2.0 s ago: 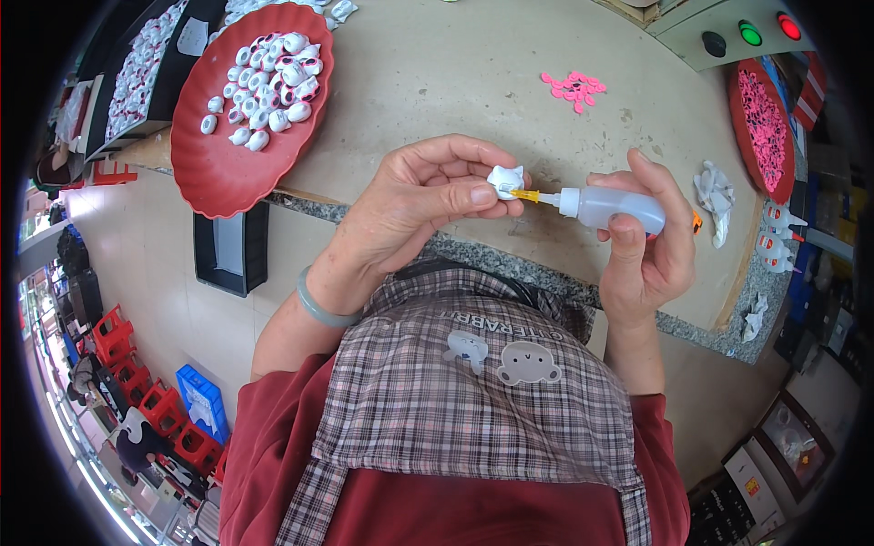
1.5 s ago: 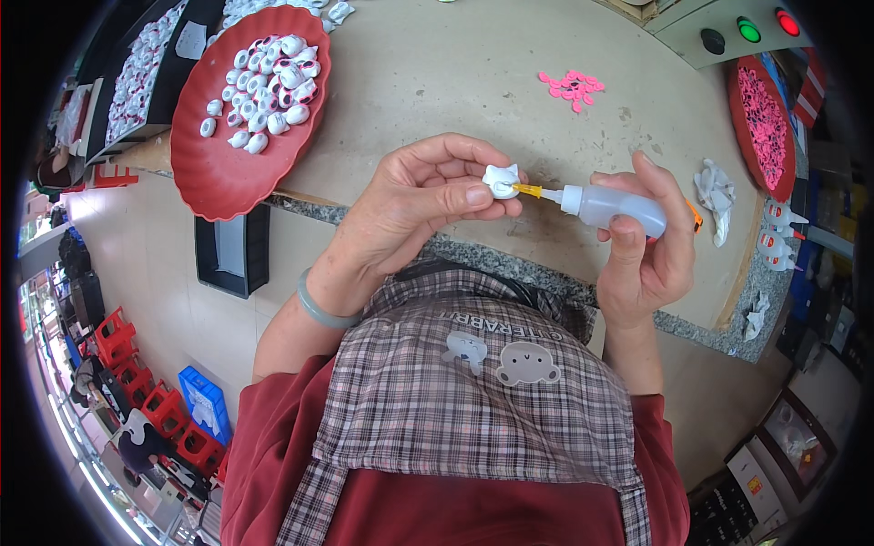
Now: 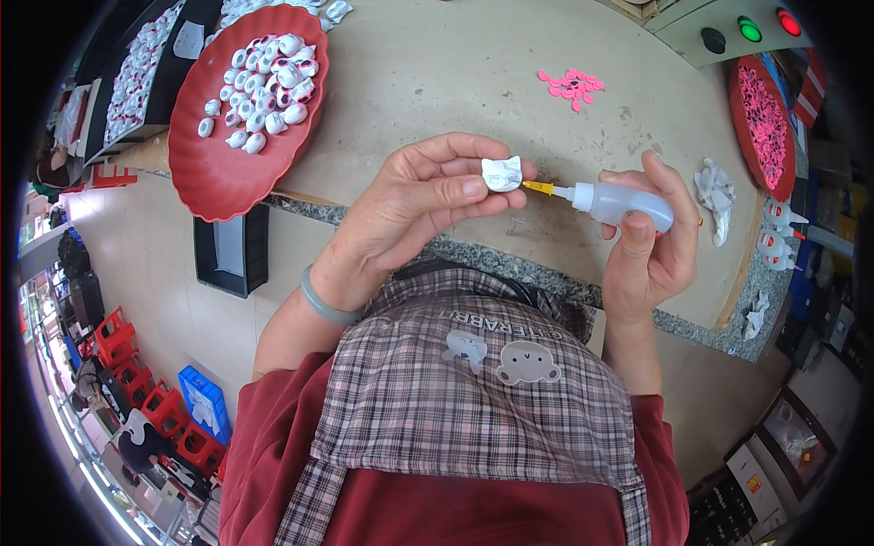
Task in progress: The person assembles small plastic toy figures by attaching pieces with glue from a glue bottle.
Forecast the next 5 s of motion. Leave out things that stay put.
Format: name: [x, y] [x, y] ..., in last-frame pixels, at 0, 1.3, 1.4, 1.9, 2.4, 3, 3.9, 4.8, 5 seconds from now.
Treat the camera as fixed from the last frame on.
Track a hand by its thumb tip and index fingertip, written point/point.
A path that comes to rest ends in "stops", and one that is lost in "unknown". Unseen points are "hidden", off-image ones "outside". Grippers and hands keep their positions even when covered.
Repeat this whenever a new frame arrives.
glue bottle with yellow nozzle: [619, 205] [607, 194] [610, 193] [653, 159] [603, 116] [607, 170] [578, 197] [563, 207] [572, 201]
white plastic cat head: [501, 173] [500, 174] [500, 173] [486, 168] [483, 165] [498, 162] [508, 177] [504, 190] [505, 180]
pink toy sunglasses: hidden hidden hidden hidden hidden [546, 172] [516, 187] [505, 201] [505, 192]
left hand: [484, 180]/[506, 150] [481, 176]/[504, 149] [481, 175]/[505, 148] [465, 172]/[491, 144] [464, 168]/[488, 142] [487, 172]/[500, 144] [500, 192]/[509, 158] [502, 204]/[509, 175] [493, 186]/[502, 155]
right hand: [636, 215]/[650, 154] [615, 198]/[631, 147] [619, 196]/[634, 147] [615, 145]/[627, 130] [581, 113]/[594, 103] [566, 168]/[558, 168] [531, 181]/[532, 184] [517, 198]/[536, 197] [522, 195]/[539, 196]

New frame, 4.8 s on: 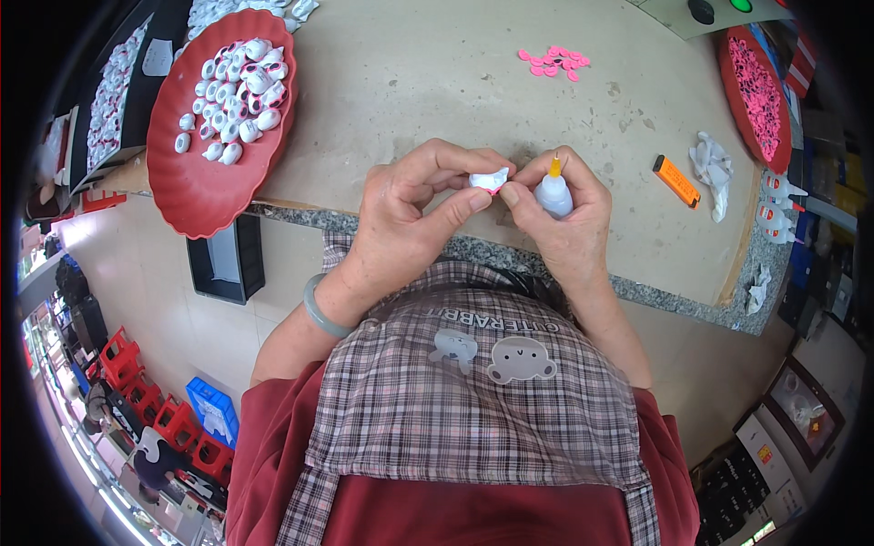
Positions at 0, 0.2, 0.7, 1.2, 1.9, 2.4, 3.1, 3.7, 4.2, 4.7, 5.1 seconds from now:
glue bottle with yellow nozzle: [553, 194] [563, 186] [567, 190] [559, 187] [558, 193] [556, 195] [593, 177] [626, 190] [611, 201] stops
white plastic cat head: [489, 180] [489, 169] [467, 159] [458, 155] [230, 103] hidden hidden hidden hidden hidden hidden
white plastic cat head: hidden hidden hidden hidden hidden hidden [480, 126] [497, 171] stops
pink toy sunglasses: [492, 191] [491, 182] [463, 168] hidden hidden hidden hidden hidden hidden hidden hidden
left hand: [488, 196]/[493, 164] [477, 177]/[485, 144] [445, 162]/[473, 135] [450, 158]/[474, 117] [253, 89]/[265, 80] outside [457, 120]/[490, 100] [480, 175]/[500, 148] [480, 182]/[492, 155] [487, 187]/[493, 156] [481, 186]/[485, 154]
right hand: [504, 187]/[524, 185] [509, 184]/[527, 184] [519, 186]/[529, 189] [509, 183]/[522, 187] [512, 188]/[523, 191] [510, 192]/[520, 192] [588, 178]/[587, 140] [617, 193]/[644, 142] [622, 213]/[642, 142] [609, 213]/[633, 139] [609, 213]/[639, 145]

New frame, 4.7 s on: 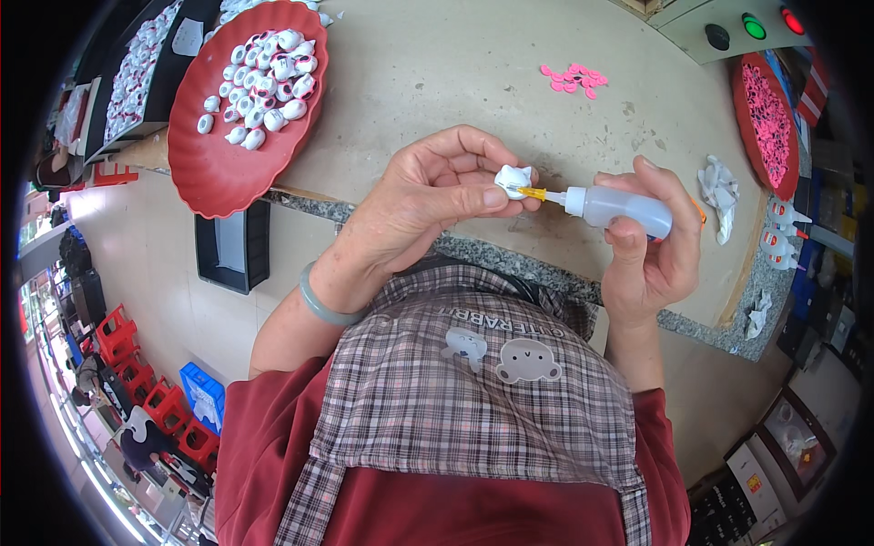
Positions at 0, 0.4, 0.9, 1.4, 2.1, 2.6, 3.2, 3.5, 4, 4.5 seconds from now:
glue bottle with yellow nozzle: [615, 209] [616, 210] [616, 211] [606, 208] [625, 206] [626, 202] [616, 199] [640, 187] [649, 129] [606, 99]
white plastic cat head: [513, 180] [510, 178] [509, 177] [511, 176] [512, 174] [509, 172] [510, 173] [512, 172] [496, 165] [494, 166]
left hand: [503, 191]/[511, 162] [498, 189]/[503, 159] [500, 190]/[502, 159] [500, 186]/[504, 158] [495, 181]/[509, 155] [491, 176]/[504, 153] [490, 178]/[507, 153] [491, 178]/[509, 151] [478, 172]/[496, 148] [476, 172]/[494, 148]
right hand: [618, 221]/[645, 154] [618, 222]/[650, 160] [603, 225]/[645, 172] [600, 222]/[633, 159] [634, 216]/[657, 158] [635, 211]/[657, 154] [617, 206]/[641, 155] [646, 193]/[664, 150] [614, 124]/[620, 111] [587, 93]/[600, 86]

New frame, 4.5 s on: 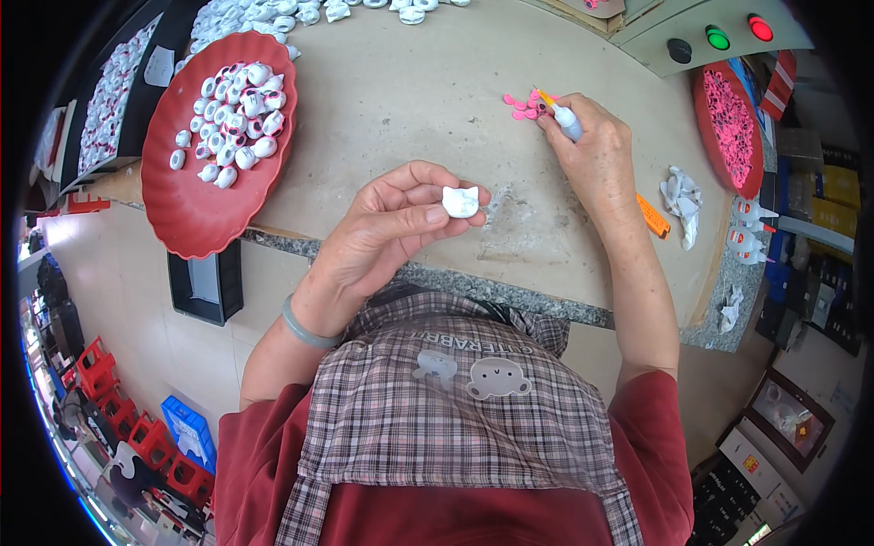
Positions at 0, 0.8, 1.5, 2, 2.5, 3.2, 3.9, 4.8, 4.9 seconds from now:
glue bottle with yellow nozzle: [567, 123] [553, 213] [536, 219] [530, 226] [526, 224] [535, 218] [555, 222] [543, 237] [542, 236]
white plastic cat head: [460, 202] [472, 203] [473, 211] [470, 218] [466, 218] [474, 214] [460, 198] [465, 209] [465, 208]
pink toy sunglasses: hidden [490, 222] [479, 220] [474, 229] [470, 229] [477, 221] [464, 204] [474, 217] [474, 216]
left hand: [443, 208]/[459, 183] [465, 216]/[478, 185] [471, 227]/[477, 196] [471, 230]/[481, 206] [466, 230]/[476, 203] [460, 215]/[480, 195] [444, 203]/[464, 172] [467, 227]/[475, 178] [468, 227]/[475, 177]
right hand: [548, 118]/[561, 110] [508, 220]/[516, 213] [493, 220]/[506, 216] [484, 225]/[503, 211] [480, 225]/[503, 207] [490, 221]/[500, 200] [513, 226]/[514, 214] [502, 219]/[503, 204] [501, 219]/[503, 204]

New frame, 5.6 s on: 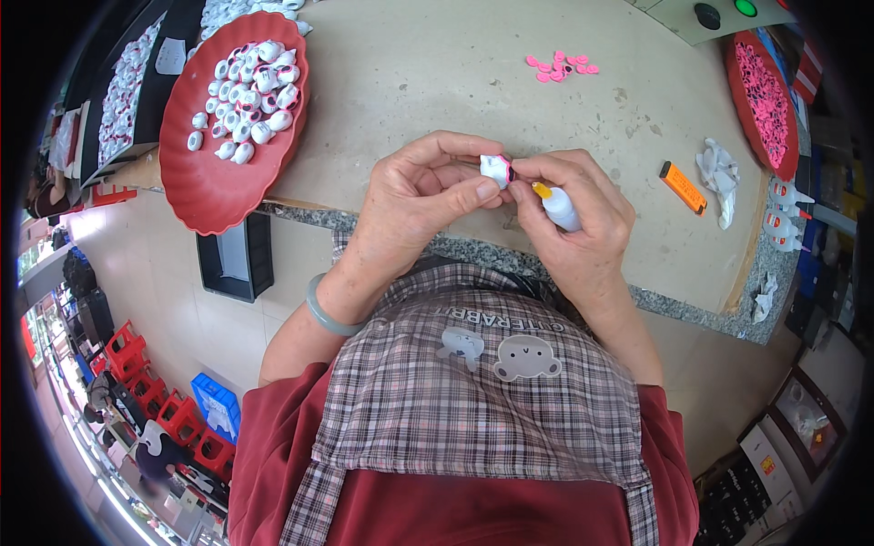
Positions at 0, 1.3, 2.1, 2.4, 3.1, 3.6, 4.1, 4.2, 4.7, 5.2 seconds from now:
glue bottle with yellow nozzle: [559, 207] [566, 206] [603, 187] [591, 202] [560, 230] [585, 220] [566, 222] [565, 237] hidden hidden
white plastic cat head: [494, 171] [496, 176] [471, 161] [471, 173] [466, 174] [461, 184] [468, 176] [468, 186] [447, 171] [452, 169]
pink toy sunglasses: [509, 172] [510, 180] [533, 156] [524, 165] [503, 186] [512, 186] [521, 184] [523, 197] hidden hidden
left hand: [494, 186]/[496, 150] [496, 190]/[500, 158] [470, 168]/[490, 132] [497, 182]/[514, 171] [506, 195]/[498, 192] [501, 181]/[507, 190] [510, 179]/[503, 189] [512, 193]/[502, 199] [488, 183]/[497, 152] [488, 180]/[502, 154]
right hand: [521, 187]/[528, 165] [517, 193]/[522, 174] [549, 175]/[544, 161] [545, 179]/[541, 154] [528, 199]/[528, 181] [527, 206]/[552, 136] [528, 189]/[524, 151] [530, 207]/[522, 160] unknown

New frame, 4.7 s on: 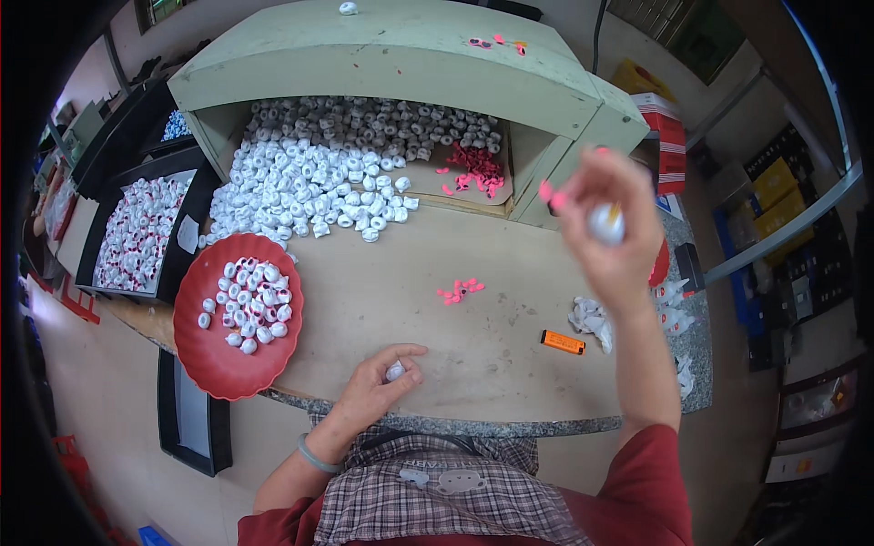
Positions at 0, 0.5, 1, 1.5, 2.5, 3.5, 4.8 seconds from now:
glue bottle with yellow nozzle: [606, 224] [563, 37] [545, 34] [634, 168] [586, 334] [507, 379] [530, 361]
white plastic cat head: [395, 370] [397, 369] [397, 367] [394, 367] [449, 371] [440, 393] [428, 380]
pink toy sunglasses: [552, 197] [524, 46] [515, 50] hidden hidden hidden hidden
crumpled white tissue: [590, 321] [590, 321] [590, 321] [590, 321] [540, 345] [470, 360] [492, 377]
left hand: [421, 375]/[424, 355] [421, 373]/[427, 356] [419, 369]/[427, 355] [417, 377]/[424, 359] [455, 378]/[480, 347] [440, 389]/[466, 359] [423, 388]/[448, 343]
right hand: [560, 201]/[580, 159] [539, 41]/[542, 32] [527, 37]/[531, 33] [597, 160]/[595, 138] [558, 319]/[563, 310] [474, 371]/[475, 362] [499, 362]/[499, 354]

